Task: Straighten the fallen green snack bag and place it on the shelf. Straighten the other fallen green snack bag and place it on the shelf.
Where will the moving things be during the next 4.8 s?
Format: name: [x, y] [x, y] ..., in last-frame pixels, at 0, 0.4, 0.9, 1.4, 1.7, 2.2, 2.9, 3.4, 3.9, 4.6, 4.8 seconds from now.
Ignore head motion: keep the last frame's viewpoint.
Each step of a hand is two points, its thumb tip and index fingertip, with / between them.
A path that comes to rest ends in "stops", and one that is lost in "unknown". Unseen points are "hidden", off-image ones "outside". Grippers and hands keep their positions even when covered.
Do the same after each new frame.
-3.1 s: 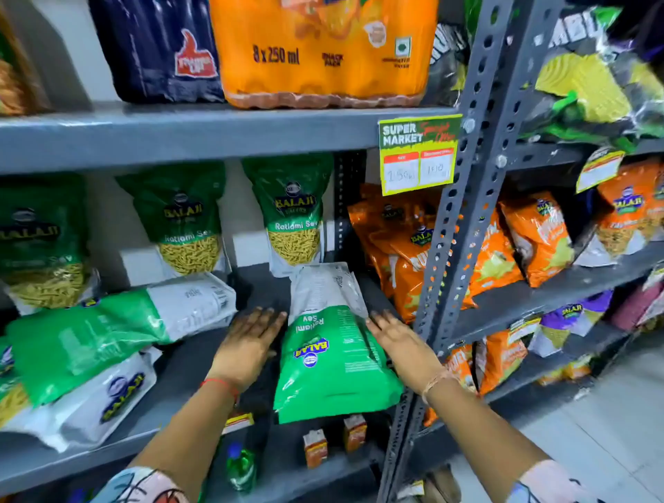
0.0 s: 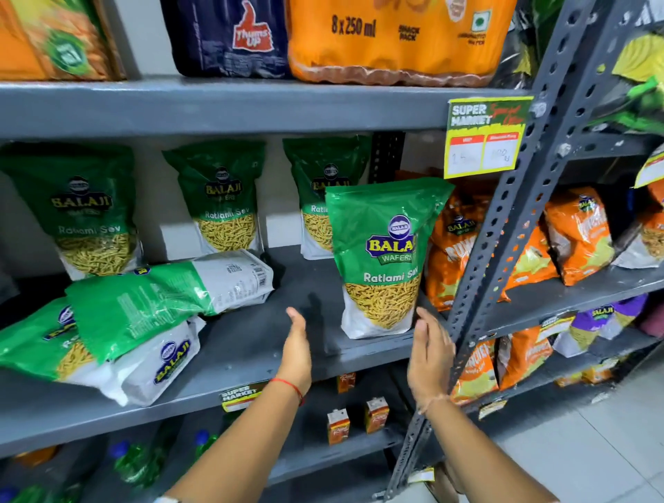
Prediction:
green Balaji Ratlami Sev bag: [166, 299] [166, 299] [161, 305] [194, 249] [229, 239] [243, 234] [249, 245] [252, 242] [270, 263] [267, 274] [267, 271]
left hand: [290, 305]/[307, 315] [216, 291]/[247, 285] [213, 294]/[251, 292] [202, 277]/[228, 262] [201, 253]/[226, 254] [214, 259]/[220, 271] [204, 246]/[213, 262] [233, 289]/[230, 278] [240, 293]/[249, 302] [230, 321]/[240, 323] [128, 354]/[155, 349]
right hand: [423, 315]/[413, 308] [235, 243]/[236, 241] [172, 247]/[190, 254] [246, 216]/[238, 237] [278, 247]/[272, 250] [294, 238]/[294, 246] [286, 264]/[281, 261] unknown

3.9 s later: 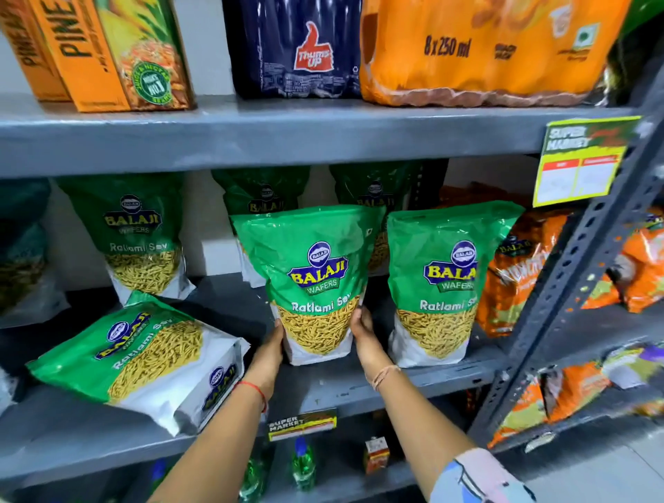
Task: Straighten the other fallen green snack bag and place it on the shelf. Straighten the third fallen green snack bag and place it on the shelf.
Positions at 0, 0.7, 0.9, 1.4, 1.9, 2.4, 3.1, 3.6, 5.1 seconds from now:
green Balaji Ratlami Sev bag: [313, 284] [316, 298] stops
green Balaji Ratlami Sev bag: [145, 361] [145, 361] [145, 361] [151, 359] [153, 306] [190, 285] [182, 312] [166, 314] [88, 328]
left hand: [283, 314]/[289, 323] [278, 347]/[284, 347] [185, 386]/[208, 378] [156, 366]/[172, 381] [178, 360]/[156, 343] [175, 357]/[168, 332] [170, 396]/[154, 371] [149, 404]/[139, 383] [24, 371]/[37, 361]
right hand: [353, 313]/[358, 303] [355, 356]/[366, 340] [257, 404]/[263, 367] [186, 313]/[206, 309] [207, 308]/[210, 309] [220, 340]/[240, 313] [212, 377]/[225, 348] [211, 386]/[211, 366] [162, 340]/[168, 329]

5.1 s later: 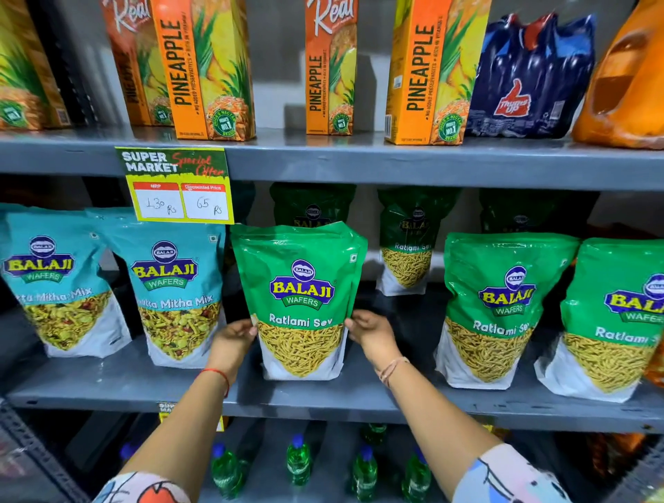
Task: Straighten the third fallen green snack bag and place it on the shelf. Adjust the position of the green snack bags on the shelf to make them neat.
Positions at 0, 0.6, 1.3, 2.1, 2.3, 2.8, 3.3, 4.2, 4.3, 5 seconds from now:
green Balaji Ratlami Sev bag: [498, 309] [498, 309] [498, 309] [471, 308] [442, 309] [432, 308] [442, 305] [438, 308] [439, 307] [449, 308]
green Balaji Ratlami Sev bag: [300, 302] [300, 301] [284, 306] stops
left hand: [252, 326]/[253, 322] [275, 378]/[268, 352] [266, 383]/[258, 390] [464, 382]/[444, 351] [430, 385]/[417, 355] [383, 317]/[380, 303] [382, 292]/[390, 290] [401, 342]/[393, 327] [412, 373]/[400, 348] [396, 369]/[380, 355]
right hand: [345, 323]/[345, 316] [323, 367]/[322, 353] [352, 446]/[369, 380] [487, 371]/[492, 344] [460, 373]/[467, 346] [485, 324]/[495, 305] [490, 283]/[492, 285] [463, 355]/[460, 336] [454, 371]/[451, 347] [470, 401]/[486, 354]

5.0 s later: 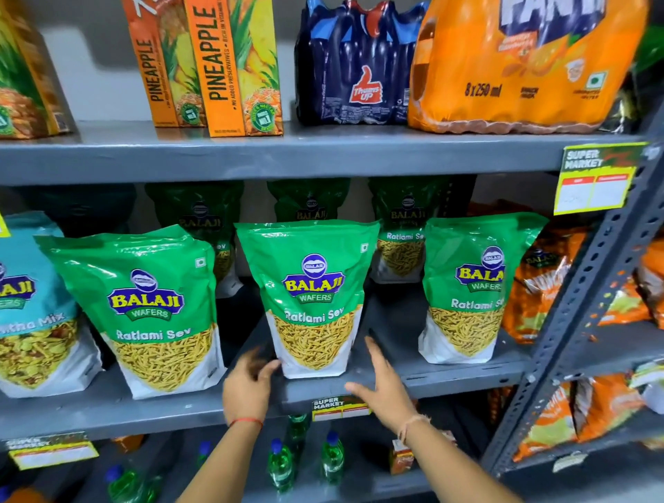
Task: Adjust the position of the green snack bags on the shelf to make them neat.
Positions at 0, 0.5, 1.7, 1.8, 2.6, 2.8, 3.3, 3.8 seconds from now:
green Balaji Ratlami Sev bag: [473, 288] [473, 288] [429, 290] [430, 289] [428, 290] [426, 289] [438, 288] [438, 288]
left hand: [276, 363]/[264, 351] [426, 346]/[402, 325] [383, 294]/[382, 289] [383, 296]/[381, 291] [385, 305]/[384, 304] [378, 305]/[380, 309] [346, 349]/[364, 358] [306, 374]/[281, 343]
right hand: [345, 383]/[364, 336] [492, 347]/[509, 318] [475, 247]/[471, 244] [474, 243]/[474, 239] [473, 272]/[469, 269] [475, 270]/[462, 268] [477, 323]/[482, 314] [336, 349]/[345, 331]

